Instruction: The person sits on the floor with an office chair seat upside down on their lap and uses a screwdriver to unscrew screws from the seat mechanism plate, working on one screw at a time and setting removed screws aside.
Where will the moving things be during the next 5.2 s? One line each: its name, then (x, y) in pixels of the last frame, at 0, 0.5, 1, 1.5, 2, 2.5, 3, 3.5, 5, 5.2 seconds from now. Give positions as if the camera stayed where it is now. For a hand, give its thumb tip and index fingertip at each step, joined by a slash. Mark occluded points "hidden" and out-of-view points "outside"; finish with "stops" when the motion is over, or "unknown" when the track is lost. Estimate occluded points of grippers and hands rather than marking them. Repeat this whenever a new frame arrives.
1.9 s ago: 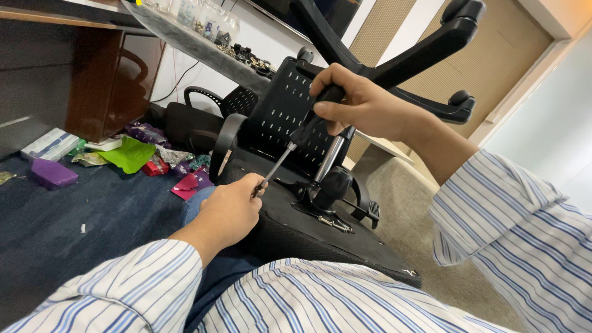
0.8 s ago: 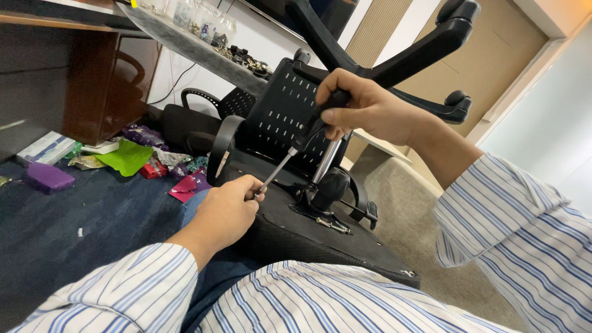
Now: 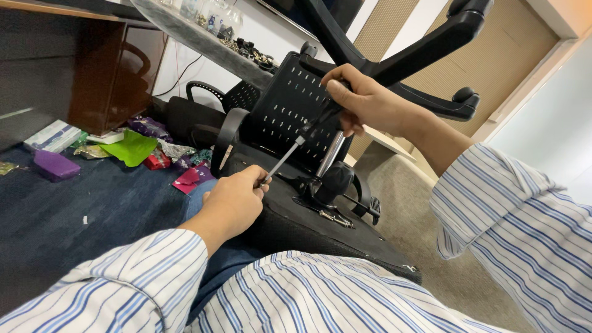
right hand: (331, 84)/(326, 87) (332, 91)/(328, 87) (330, 87)/(327, 87) (324, 81)/(326, 85) (319, 73)/(317, 85) (322, 82)/(325, 94) (328, 84)/(328, 89) (328, 84)/(323, 82) (328, 78)/(328, 90) (333, 92)/(326, 93)

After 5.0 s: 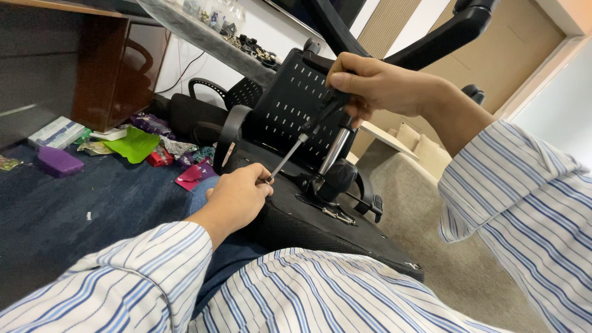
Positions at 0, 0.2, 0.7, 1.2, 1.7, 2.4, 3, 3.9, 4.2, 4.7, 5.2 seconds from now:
black-handled screwdriver: (311, 129) (311, 128) (314, 132) (316, 146) (386, 169) (361, 185) (334, 149) (359, 126) (355, 130) (348, 127) (381, 161)
black office chair seat: (323, 224) (323, 224) (323, 224) (323, 224) (323, 224) (323, 224) (321, 197) (308, 178) (308, 174) (306, 162) (306, 162)
left hand: (270, 190)/(269, 184) (269, 190)/(269, 184) (269, 191)/(269, 184) (269, 189)/(274, 189) (322, 194)/(321, 195) (314, 195)/(313, 193) (270, 152)/(255, 142) (263, 147)/(249, 136) (263, 151)/(252, 140) (301, 177)/(300, 178) (294, 183)/(296, 185)
right hand: (333, 75)/(333, 87) (338, 89)/(331, 90) (340, 90)/(336, 96) (337, 116)/(332, 106) (417, 161)/(414, 157) (391, 182)/(388, 179) (355, 147)/(358, 142) (373, 130)/(379, 126) (372, 134)/(377, 129) (366, 132)/(373, 129) (403, 175)/(399, 177)

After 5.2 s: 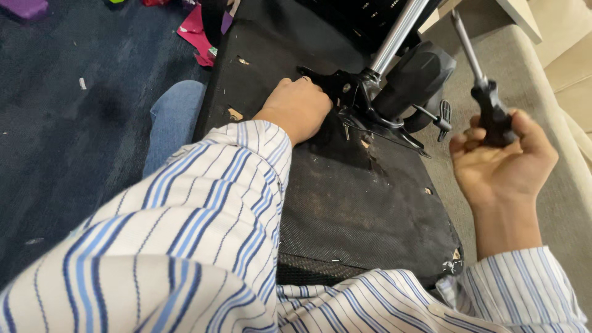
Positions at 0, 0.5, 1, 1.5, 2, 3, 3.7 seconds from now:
black-handled screwdriver: (485, 93) (353, 196) (332, 176) stops
wheeled chair base with gas lift and mechanism plate: (393, 42) (393, 42) (370, 46) (365, 50) (363, 48) (368, 50) (371, 57)
left hand: (314, 113)/(316, 113) (312, 127)/(310, 125) (319, 132)/(316, 124) (320, 135)/(320, 129) (319, 125)/(313, 118) (313, 127)/(310, 114) (318, 116)/(313, 110)
right hand: (517, 120)/(506, 118) (396, 186)/(387, 190) (352, 144)/(346, 132) (324, 133)/(318, 117) (325, 136)/(319, 121) (320, 125)/(314, 113) (323, 142)/(321, 120)

